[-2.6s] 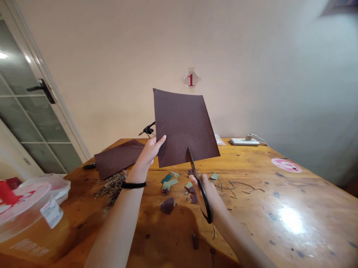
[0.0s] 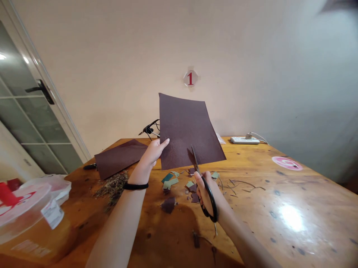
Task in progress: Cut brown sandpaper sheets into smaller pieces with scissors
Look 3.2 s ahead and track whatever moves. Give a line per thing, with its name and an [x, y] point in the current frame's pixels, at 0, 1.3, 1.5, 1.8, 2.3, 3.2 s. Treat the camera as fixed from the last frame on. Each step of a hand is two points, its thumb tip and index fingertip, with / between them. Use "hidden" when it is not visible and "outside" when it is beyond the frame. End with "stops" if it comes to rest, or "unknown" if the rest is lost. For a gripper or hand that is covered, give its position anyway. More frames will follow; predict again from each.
brown sandpaper sheet: [187, 131] [187, 129] [187, 129] [186, 128] [167, 118] [187, 123]
black-handled scissors: hidden [201, 178] [199, 178] [204, 176] [212, 173] [236, 162]
left hand: [172, 139]/[174, 139] [172, 139]/[173, 140] [170, 137]/[170, 138] [169, 137]/[170, 136] [153, 132]/[154, 129] [163, 138]/[168, 139]

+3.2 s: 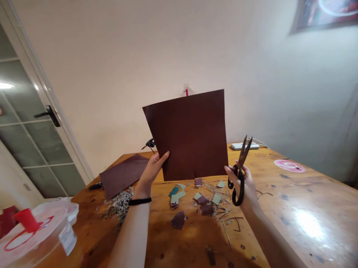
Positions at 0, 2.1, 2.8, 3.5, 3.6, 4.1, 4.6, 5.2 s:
brown sandpaper sheet: [190, 136] [167, 132] [178, 139] [180, 136] [181, 137] [182, 142] [186, 140] [185, 145]
black-handled scissors: [240, 169] [205, 189] [204, 188] stops
left hand: [169, 152]/[173, 152] [154, 144]/[153, 142] [161, 146]/[161, 143] [167, 143]/[167, 142] [166, 144]/[166, 141] [167, 148]/[167, 147] [170, 146]/[172, 147] [171, 151]/[172, 150]
right hand: [225, 166]/[236, 163] [203, 192]/[202, 198] [202, 187]/[205, 202] [204, 182]/[204, 198] [203, 183]/[204, 200] [203, 184]/[202, 198] [202, 178]/[200, 196] [202, 181]/[200, 195]

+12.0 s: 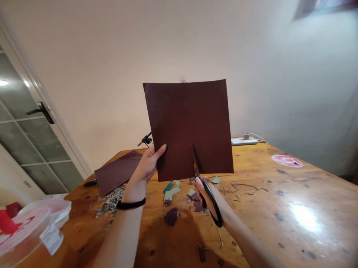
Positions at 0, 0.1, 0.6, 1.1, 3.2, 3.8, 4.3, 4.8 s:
brown sandpaper sheet: [191, 130] [192, 130] [192, 131] [193, 132] [194, 134] [195, 136] [195, 136] [189, 139]
left hand: [169, 145]/[171, 147] [170, 145]/[172, 145] [171, 146]/[172, 144] [173, 146]/[173, 147] [176, 149]/[177, 151] [178, 149]/[176, 153] [177, 149]/[178, 150] [172, 148]/[172, 148]

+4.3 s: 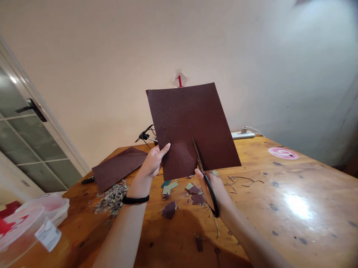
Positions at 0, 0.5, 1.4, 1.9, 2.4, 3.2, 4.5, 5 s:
brown sandpaper sheet: [191, 130] [185, 134] [178, 128] [191, 131] [189, 135] stops
left hand: [173, 144]/[174, 146] [168, 143]/[169, 144] [159, 142]/[160, 143] [173, 146]/[173, 147] [175, 150]/[175, 154] [178, 149]/[175, 157] [180, 150]/[178, 157] [177, 150]/[173, 159]
right hand: [195, 169]/[199, 181] [191, 169]/[197, 186] [191, 174]/[196, 188] [194, 168]/[197, 182] [194, 169]/[203, 184] [194, 169]/[201, 184] [196, 168]/[204, 182] unknown

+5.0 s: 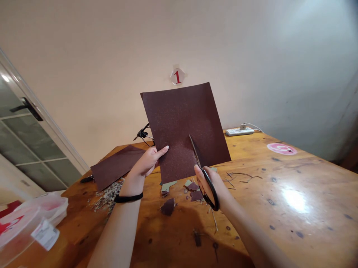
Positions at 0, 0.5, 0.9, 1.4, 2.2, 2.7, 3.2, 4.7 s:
brown sandpaper sheet: [186, 131] [193, 138] [195, 137] [194, 135] [193, 138] [193, 139] [196, 142] [196, 142]
left hand: [174, 148]/[170, 157] [176, 151]/[177, 156] [177, 154]/[180, 154] [176, 155]/[179, 156] [177, 154]/[180, 159] [177, 154]/[179, 160] [178, 160]/[181, 159] [179, 162]/[184, 158]

